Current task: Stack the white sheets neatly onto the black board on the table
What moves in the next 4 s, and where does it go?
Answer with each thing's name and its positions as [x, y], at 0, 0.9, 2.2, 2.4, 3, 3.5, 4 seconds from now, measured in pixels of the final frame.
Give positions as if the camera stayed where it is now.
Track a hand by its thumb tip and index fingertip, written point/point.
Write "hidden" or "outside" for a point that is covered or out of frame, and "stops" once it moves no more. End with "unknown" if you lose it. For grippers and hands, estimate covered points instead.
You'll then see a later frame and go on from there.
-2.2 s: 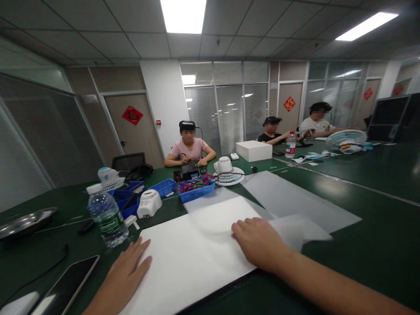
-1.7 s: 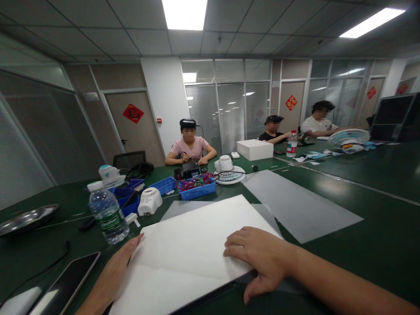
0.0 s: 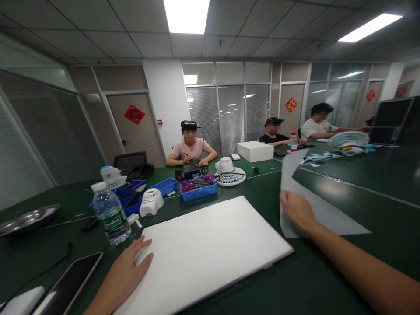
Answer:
black rectangular board: [236, 286] [236, 286] [236, 286] [236, 286] [236, 286] [206, 276] [200, 263]
translucent white sheet: [307, 199] [195, 250] [201, 249] [202, 247] [206, 243] [197, 240] [178, 237]
left hand: [150, 253]/[151, 241] [144, 254]/[147, 245] [147, 247]/[145, 240] [149, 246]/[146, 238] [154, 247]/[150, 239] [136, 257]/[150, 237] [137, 257]/[152, 239]
right hand: [283, 194]/[284, 202] [251, 263]/[252, 258] [239, 293]/[218, 262] [236, 298]/[216, 261] [229, 292]/[220, 276] [242, 269]/[231, 263] [237, 250]/[224, 248]

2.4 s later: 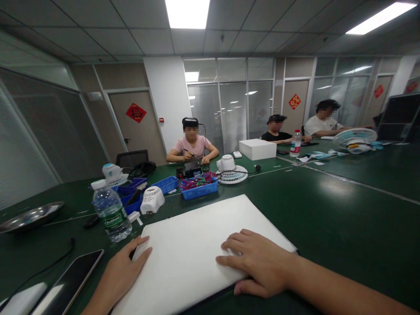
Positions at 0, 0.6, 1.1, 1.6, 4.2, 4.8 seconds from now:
black rectangular board: [213, 297] [213, 297] [203, 278] [190, 265] [222, 269] [217, 267]
opaque white sheet: hidden hidden hidden hidden [346, 225] [338, 208]
translucent white sheet: [200, 249] [203, 246] [202, 242] [184, 237] hidden hidden
left hand: [148, 245]/[146, 237] [154, 246]/[150, 237] [135, 256]/[150, 235] [136, 256]/[152, 238] [150, 246]/[155, 240] [156, 250]/[156, 242]
right hand: [237, 302]/[217, 262] [229, 296]/[221, 278] [244, 272]/[231, 265] [238, 252]/[224, 249] outside/[240, 281] [284, 204]/[282, 202]

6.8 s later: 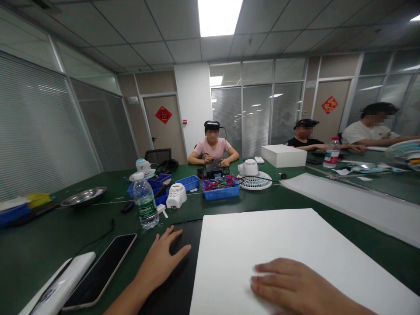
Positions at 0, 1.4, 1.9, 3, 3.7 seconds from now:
translucent white sheet: hidden [385, 211] [383, 212] [235, 261] [244, 260]
left hand: [189, 245]/[182, 231] [178, 250]/[188, 231] [189, 249]/[192, 233] [180, 238]/[181, 235] [179, 241]/[175, 224]

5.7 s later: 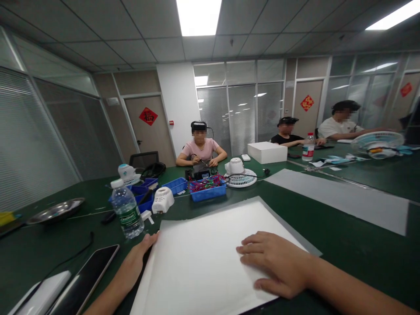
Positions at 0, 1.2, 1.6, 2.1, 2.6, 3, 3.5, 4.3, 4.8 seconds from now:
black rectangular board: [285, 296] [285, 296] hidden hidden hidden hidden hidden [223, 296] [219, 274]
translucent white sheet: [335, 197] hidden [264, 214] [226, 256] [228, 252] [227, 253] [227, 253] [221, 244] [213, 244]
left hand: [154, 237]/[161, 235] [165, 250]/[162, 233] [161, 246]/[161, 233] [166, 253]/[160, 232] [158, 253]/[161, 232] [162, 250]/[162, 233] [166, 250]/[164, 235] [163, 253]/[165, 234] [164, 258]/[169, 236]

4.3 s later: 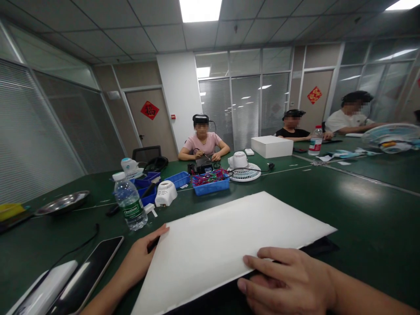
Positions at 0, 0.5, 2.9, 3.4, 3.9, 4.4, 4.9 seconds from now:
black rectangular board: [230, 293] [226, 270] [247, 275] [233, 260] stops
left hand: [166, 246]/[168, 227] [167, 251]/[171, 229] [158, 240]/[166, 224] [174, 248]/[177, 234] [172, 246]/[175, 232] [169, 246]/[175, 237] [170, 246]/[176, 239]
right hand: [260, 303]/[248, 297] [265, 263]/[254, 266] unknown

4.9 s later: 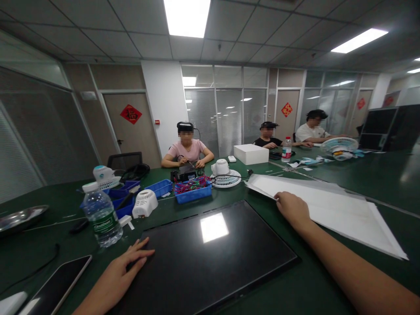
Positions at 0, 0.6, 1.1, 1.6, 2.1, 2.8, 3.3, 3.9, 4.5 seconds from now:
translucent white sheet: [315, 206] [304, 236] [223, 250] [207, 254] [206, 255] [206, 255] hidden hidden hidden
translucent white sheet: hidden hidden hidden hidden [311, 204] [247, 234] [211, 255] [205, 257] [205, 257]
translucent white sheet: hidden hidden hidden hidden hidden hidden hidden [315, 207] [306, 232]
left hand: [147, 258]/[153, 251] [145, 258]/[152, 251] [146, 258]/[151, 242] [144, 265]/[153, 252] [147, 264]/[153, 250] [143, 264]/[150, 250] [146, 268]/[151, 247] [149, 267]/[150, 255] [148, 268]/[147, 257]
right hand: [279, 201]/[276, 200] [260, 209]/[255, 197] outside/[203, 297] [255, 213]/[249, 198] [279, 206]/[276, 203] [240, 261]/[236, 257] [223, 305]/[204, 268] [278, 203]/[281, 204] [256, 211]/[259, 210]

